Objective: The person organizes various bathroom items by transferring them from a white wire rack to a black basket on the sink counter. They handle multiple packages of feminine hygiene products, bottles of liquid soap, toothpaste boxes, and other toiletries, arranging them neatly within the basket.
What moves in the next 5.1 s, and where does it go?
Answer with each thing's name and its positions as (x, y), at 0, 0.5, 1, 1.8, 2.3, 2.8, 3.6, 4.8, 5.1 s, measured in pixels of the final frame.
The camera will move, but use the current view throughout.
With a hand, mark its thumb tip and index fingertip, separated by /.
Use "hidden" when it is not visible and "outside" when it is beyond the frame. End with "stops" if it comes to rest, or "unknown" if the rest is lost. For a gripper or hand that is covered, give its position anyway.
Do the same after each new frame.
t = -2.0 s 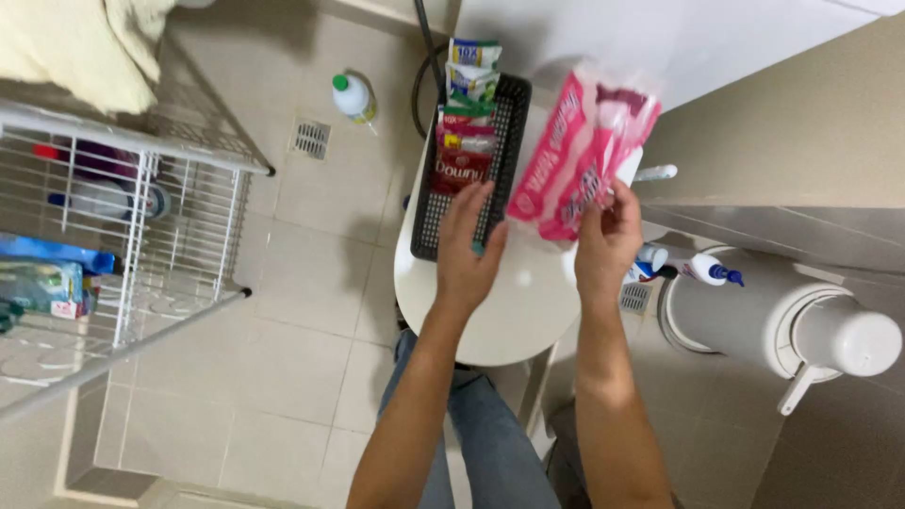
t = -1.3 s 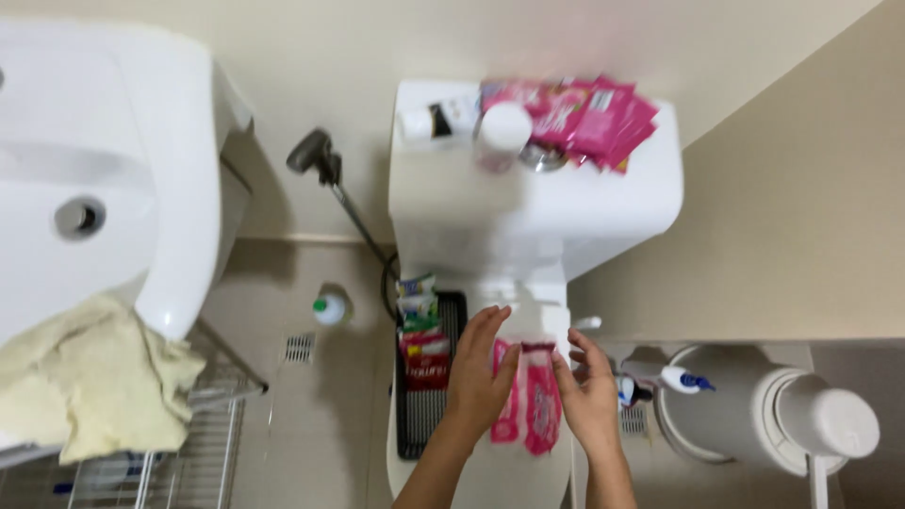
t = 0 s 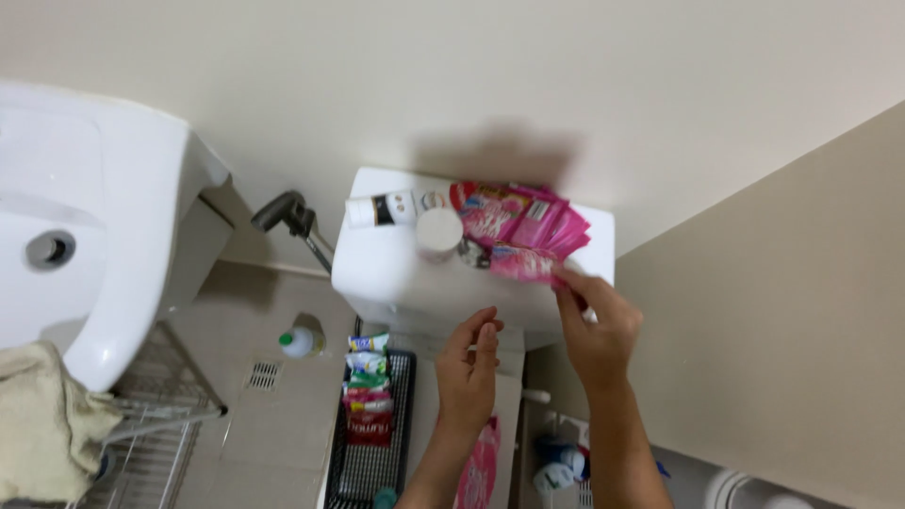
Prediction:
pink Antibac sachet: (523, 263) (404, 441) (379, 433) (367, 410) stops
bunch of pink sachets: (526, 221) (526, 221) (526, 221) (526, 221) (526, 221) (526, 221) (541, 209) (509, 377) (470, 407)
pink Antibac sachet: hidden hidden hidden hidden hidden hidden hidden (472, 392) (433, 424)
left hand: (491, 331)/(493, 312) (396, 453)/(374, 410) (370, 436)/(369, 417) (390, 449)/(383, 429) (410, 443)/(415, 418) (499, 314)/(500, 285) (519, 259)/(510, 217) (480, 410)/(449, 366) (446, 433)/(444, 421)
right hand: (556, 282)/(558, 268) (453, 468)/(436, 463) (398, 431)/(401, 413) (404, 427)/(408, 394) (418, 434)/(419, 413) (545, 261)/(556, 249) (546, 208)/(613, 205) (503, 412)/(497, 396) (465, 433)/(469, 408)

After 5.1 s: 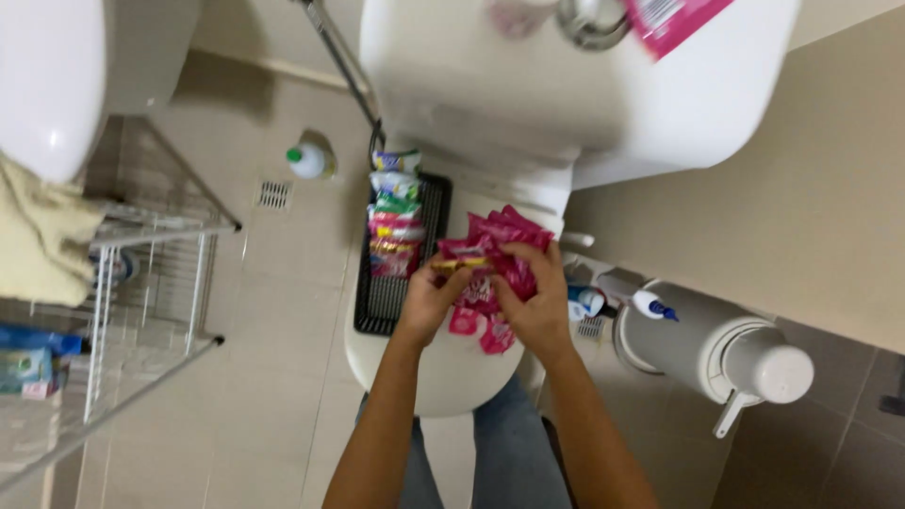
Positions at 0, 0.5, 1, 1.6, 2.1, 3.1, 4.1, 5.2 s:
bunch of pink sachets: (506, 247) (421, 272) (423, 259) (418, 260) (418, 261) (413, 248) (410, 251) (397, 259)
pink Antibac sachet: (461, 263) (350, 289) (333, 262) (341, 254) (326, 254) (326, 254) (326, 254) hidden
pink Downy sachet: hidden hidden hidden hidden hidden (347, 279) (336, 280) (340, 255)
left hand: (468, 277)/(467, 265) (396, 287)/(392, 295) (372, 269)/(368, 263) (372, 252)/(367, 249) (380, 295)/(383, 282) (368, 293)/(368, 274) (344, 289)/(340, 275) (381, 280)/(383, 262)
right hand: (493, 276)/(501, 251) (423, 280)/(423, 263) (443, 278)/(452, 269) (445, 280)/(453, 276) (437, 281)/(442, 277) (418, 277)/(410, 262) (414, 273)/(419, 258) (417, 277)/(429, 277)

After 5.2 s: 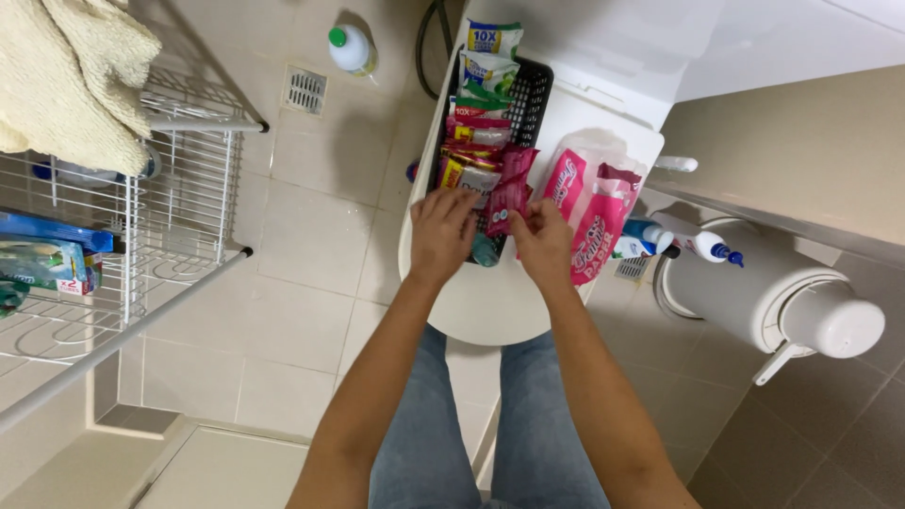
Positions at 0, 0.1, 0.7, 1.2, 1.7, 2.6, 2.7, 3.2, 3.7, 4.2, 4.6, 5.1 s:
bunch of pink sachets: (511, 191) (508, 189) (515, 178) (515, 178) (515, 178) (518, 205) (516, 203) (507, 209) (495, 214) (496, 207) (497, 202) (510, 209)
pink Downy sachet: hidden hidden (453, 220) (471, 213) (459, 205) (452, 197) stops
pink Downy sachet: hidden hidden hidden hidden hidden hidden hidden hidden hidden hidden (504, 200) (524, 207)
left hand: (474, 214)/(480, 194) (487, 240)/(485, 206) (444, 228)/(449, 224) (453, 241)/(445, 238) (473, 226)/(468, 213) (512, 235)/(509, 205) (518, 240)/(515, 206) (490, 215)/(491, 207) (469, 205)/(476, 199) (471, 209)/(477, 202) stops
right hand: (512, 215)/(524, 215) (505, 214)/(518, 216) (518, 221)/(518, 210) (487, 227)/(490, 211) (498, 199)/(502, 189) (534, 212)/(534, 218) (535, 209)/(535, 214) (530, 204)/(535, 204) (469, 234)/(494, 185) (494, 217)/(496, 221) (516, 209)/(514, 214) (534, 202)/(532, 205)

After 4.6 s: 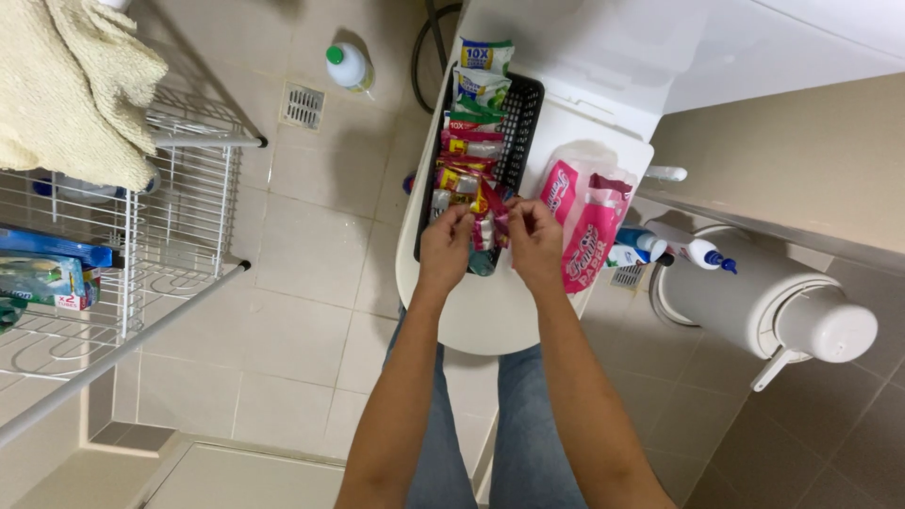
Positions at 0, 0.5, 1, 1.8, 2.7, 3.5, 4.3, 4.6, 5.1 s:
pink Downy sachet: (481, 222) (484, 222) (444, 223) (471, 216) (463, 201) (458, 189) (470, 183) stops
pink Downy sachet: (496, 205) (516, 212) (546, 177) (537, 160) stops
pink Downy sachet: hidden hidden hidden hidden hidden hidden (508, 214) (508, 202) (464, 214)
left hand: (468, 217)/(475, 212) (469, 220)/(473, 212) (412, 229)/(421, 222) (440, 236)/(439, 225) (469, 204)/(448, 200) (473, 190)/(451, 190) (478, 182)/(452, 184) (445, 188)/(449, 189) (430, 191)/(448, 188)
right hand: (510, 215)/(509, 219) (529, 208)/(526, 211) (577, 176)/(570, 181) (488, 216)/(488, 205) (507, 203)/(502, 193) (500, 176)/(503, 162) (539, 162)/(537, 158) (527, 207)/(524, 204) (499, 217)/(495, 218)

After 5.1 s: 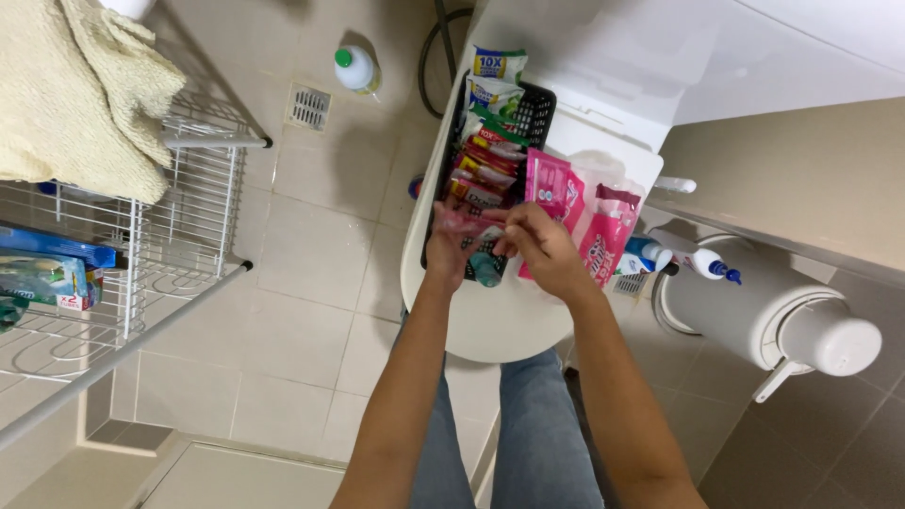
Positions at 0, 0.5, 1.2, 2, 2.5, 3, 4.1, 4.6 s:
pink Downy sachet: (547, 180) (547, 180) (547, 180) (547, 180) (547, 180) (540, 177) (523, 209) (476, 220)
pink Downy sachet: (468, 223) (474, 189) stops
pink Downy sachet: hidden hidden (501, 222) (512, 225) (474, 205) (466, 203) (462, 195) (462, 195)
left hand: (434, 198)/(452, 195) (423, 224)/(446, 221) (455, 210)/(458, 214) (460, 207)/(456, 214) (458, 229)/(456, 225) (466, 221)/(457, 213) (468, 222)/(485, 212) (463, 231)/(458, 211)
right hand: (504, 228)/(500, 229) (512, 188)/(512, 190) (511, 206)/(504, 191) (511, 249)/(517, 243) (480, 219)/(479, 218) (540, 190)/(538, 180) (527, 218)/(527, 225) (518, 222)/(530, 197)

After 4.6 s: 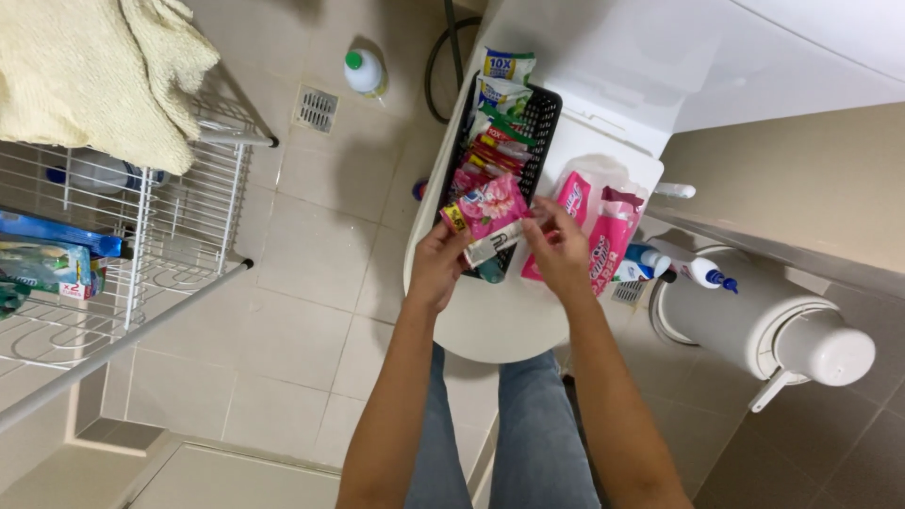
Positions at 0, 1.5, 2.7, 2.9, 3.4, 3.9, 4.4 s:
pink Downy sachet: (486, 219) (468, 214) (454, 217) stops
pink Downy sachet: hidden hidden outside outside outside outside (586, 204)
left hand: (470, 233)/(464, 214) (470, 222)/(451, 225) (493, 232)/(481, 209) (549, 214)/(545, 191) (592, 216)/(602, 196) (590, 216)/(602, 197) (534, 216)/(543, 210)
right hand: (525, 225)/(537, 201) (489, 193)/(526, 173) (762, 48)/(800, 35) (769, 27)/(795, 24) (784, 39)/outside (805, 76)/(800, 76) (591, 230)/(591, 229)

